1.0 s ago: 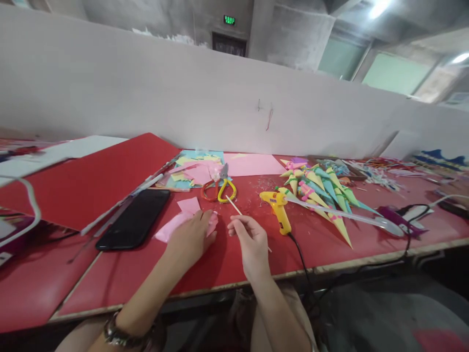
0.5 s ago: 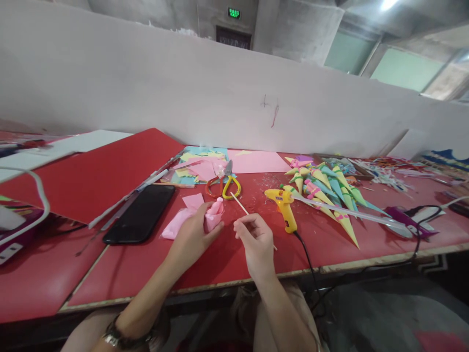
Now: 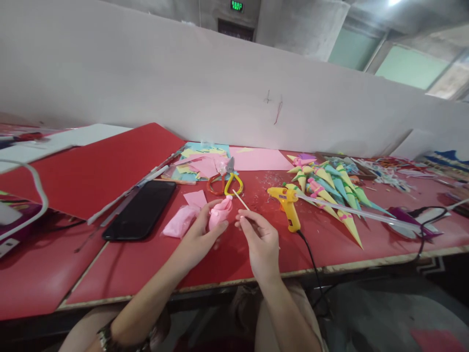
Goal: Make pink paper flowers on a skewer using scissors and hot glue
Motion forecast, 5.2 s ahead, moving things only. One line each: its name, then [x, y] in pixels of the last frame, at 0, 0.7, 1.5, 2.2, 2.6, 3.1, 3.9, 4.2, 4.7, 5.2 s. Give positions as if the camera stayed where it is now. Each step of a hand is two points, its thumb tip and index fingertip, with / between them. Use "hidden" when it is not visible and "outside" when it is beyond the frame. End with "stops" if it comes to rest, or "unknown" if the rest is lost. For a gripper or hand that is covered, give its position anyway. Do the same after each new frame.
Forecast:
pink paper cone with swirled clay top: [218, 217] [225, 228] [225, 230] [224, 227] [223, 222] [222, 225] [223, 213] stops
plastic bag of pink clay: [180, 221] [180, 221] [180, 221] [180, 221] [180, 221] [180, 221] [201, 213] [211, 225] [215, 232] [210, 240]
left hand: [227, 220]/[224, 203] [240, 229]/[232, 213] [240, 234]/[239, 212] [239, 239]/[238, 214] [230, 228]/[229, 208] [228, 224]/[219, 210] [210, 215]/[206, 204] [216, 227]/[220, 210] [216, 233]/[223, 215] [212, 243]/[225, 224]
right hand: [243, 219]/[239, 212] [238, 223]/[233, 222] [237, 222]/[239, 210] [236, 224]/[235, 208] [238, 220]/[235, 212] [242, 220]/[244, 211] [235, 230]/[228, 219] [229, 231]/[219, 222] [225, 232]/[213, 218] [218, 239]/[209, 228]

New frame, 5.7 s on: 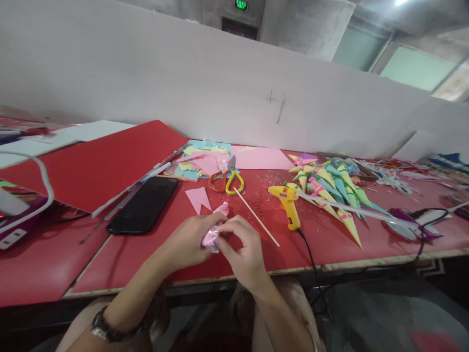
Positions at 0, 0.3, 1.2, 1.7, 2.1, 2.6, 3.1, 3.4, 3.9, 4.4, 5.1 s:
plastic bag of pink clay: [211, 238] [213, 238] [214, 227] [215, 232] [212, 222] [194, 208] [182, 213] stops
left hand: [212, 244]/[225, 234] [214, 243]/[227, 231] [217, 229]/[222, 215] [215, 233]/[225, 219] [211, 223]/[216, 211] [196, 210]/[192, 187] [225, 227]/[227, 207] [223, 228]/[229, 207] [216, 218]/[216, 204] [222, 222]/[222, 201] [221, 224]/[228, 203]
right hand: [217, 237]/[211, 236] [228, 225]/[225, 229] [223, 229]/[215, 221] [220, 234]/[210, 230] [232, 220]/[229, 221] [240, 215]/[237, 212] [240, 214]/[236, 209] [242, 214]/[238, 215] [246, 213]/[238, 210] [239, 216]/[235, 219] [242, 215]/[242, 215]

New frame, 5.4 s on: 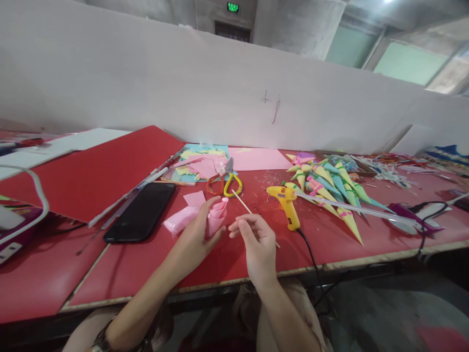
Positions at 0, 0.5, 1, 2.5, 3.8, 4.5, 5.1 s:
pink paper cone with swirled clay top: [215, 219] [217, 221] [217, 222] [223, 221] [210, 221] [205, 249] [205, 249]
plastic bag of pink clay: [180, 220] [180, 220] [180, 220] [180, 220] [180, 220] [187, 216] [207, 219]
left hand: [221, 226]/[221, 200] [223, 226]/[223, 202] [224, 226]/[224, 202] [229, 232]/[232, 208] [214, 231]/[211, 209] [195, 218]/[187, 215] [208, 226]/[216, 203]
right hand: [242, 219]/[238, 221] [235, 223]/[236, 221] [234, 222]/[230, 218] [230, 226]/[227, 223] [238, 224]/[236, 216] [238, 225]/[234, 221] [235, 227]/[228, 214]

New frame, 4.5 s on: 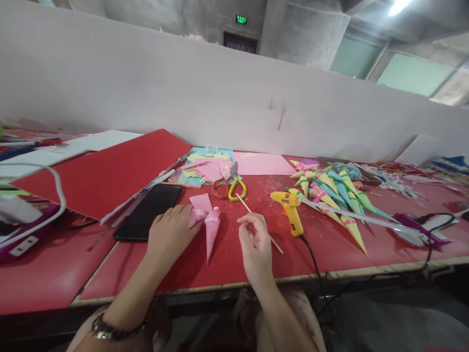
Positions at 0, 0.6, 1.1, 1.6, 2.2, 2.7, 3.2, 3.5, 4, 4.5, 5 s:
pink paper cone with swirled clay top: [211, 232] [211, 232] [211, 232] [211, 232] [211, 232] [211, 232] [221, 228] stops
plastic bag of pink clay: [195, 216] [214, 220] [223, 226] [224, 233] [229, 229] [198, 209] [184, 213] [184, 213] [195, 217] [211, 230] [217, 238]
left hand: [201, 219]/[193, 216] [214, 227]/[222, 205] [222, 230]/[232, 216] [226, 232]/[237, 219] [222, 228]/[233, 215] [188, 216]/[201, 203] [224, 228]/[223, 213] [226, 229]/[223, 211] [202, 219]/[196, 210] [221, 230]/[214, 221] [214, 234]/[221, 231]
right hand: [244, 227]/[239, 223] [241, 229]/[234, 216] [236, 230]/[228, 221] [232, 232]/[225, 229] [239, 223]/[234, 226] [246, 219]/[237, 220] [242, 221]/[237, 224] [236, 225]/[237, 224] [238, 223]/[236, 223] [227, 233]/[220, 228] [221, 238]/[212, 230]

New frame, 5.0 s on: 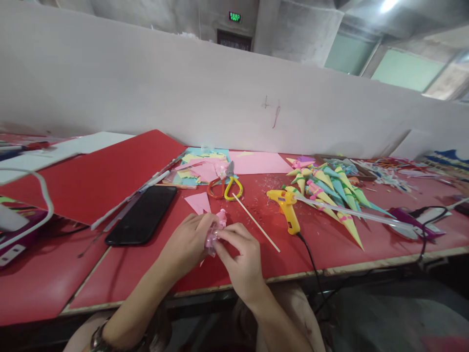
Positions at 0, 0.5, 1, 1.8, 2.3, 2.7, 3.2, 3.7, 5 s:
pink paper cone with swirled clay top: [221, 217] [221, 217] [221, 217] [218, 227] [215, 225] [220, 228] [223, 230] [223, 231] [225, 234]
plastic bag of pink clay: [211, 241] [213, 241] [194, 217] [176, 225] stops
left hand: [210, 237]/[217, 233] [214, 234]/[216, 233] [193, 225]/[193, 204] [218, 234]/[220, 220] [221, 227]/[221, 211] [224, 229]/[223, 211] [228, 234]/[229, 216] [230, 237]/[232, 215] [230, 241]/[233, 222]
right hand: [216, 240]/[206, 233] [225, 232]/[221, 234] [242, 220]/[238, 223] [241, 220]/[238, 214] [245, 219]/[240, 217] [246, 220]/[242, 218] [236, 233]/[229, 224] [233, 230]/[227, 225] [231, 229]/[234, 214]

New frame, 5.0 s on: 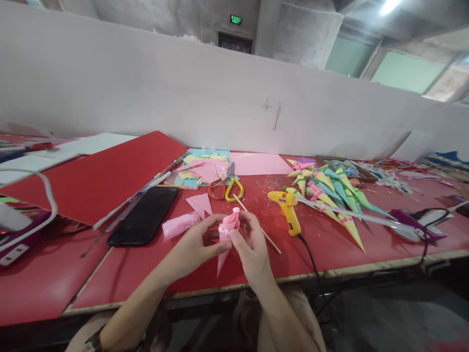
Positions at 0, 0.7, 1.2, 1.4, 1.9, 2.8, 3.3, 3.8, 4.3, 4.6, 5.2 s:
pink paper cone with swirled clay top: [226, 235] [220, 225] [214, 232] [214, 232] [214, 232] [214, 232] [214, 232] [214, 232] [214, 232] [214, 232] [214, 226]
plastic bag of pink clay: [180, 226] [180, 226] [190, 222] [192, 226] [198, 224] [216, 237] [214, 237] [194, 214] [196, 213] [178, 221] [178, 221]
left hand: [232, 242]/[234, 222] [220, 224]/[215, 216] [187, 230]/[199, 212] [178, 234]/[201, 218] [196, 230]/[204, 210] [220, 240]/[225, 226] [214, 238]/[220, 223] [195, 218]/[194, 206] [200, 219]/[198, 194] [223, 232]/[225, 214] [215, 217]/[217, 203]
right hand: [232, 230]/[236, 215] [243, 225]/[249, 211] [239, 227]/[241, 216] [237, 229]/[238, 219] [229, 237]/[221, 228] [221, 239]/[216, 240] [229, 231]/[226, 236] [234, 226]/[230, 230] [238, 224]/[238, 221] [238, 223]/[238, 222] [243, 221]/[240, 222]

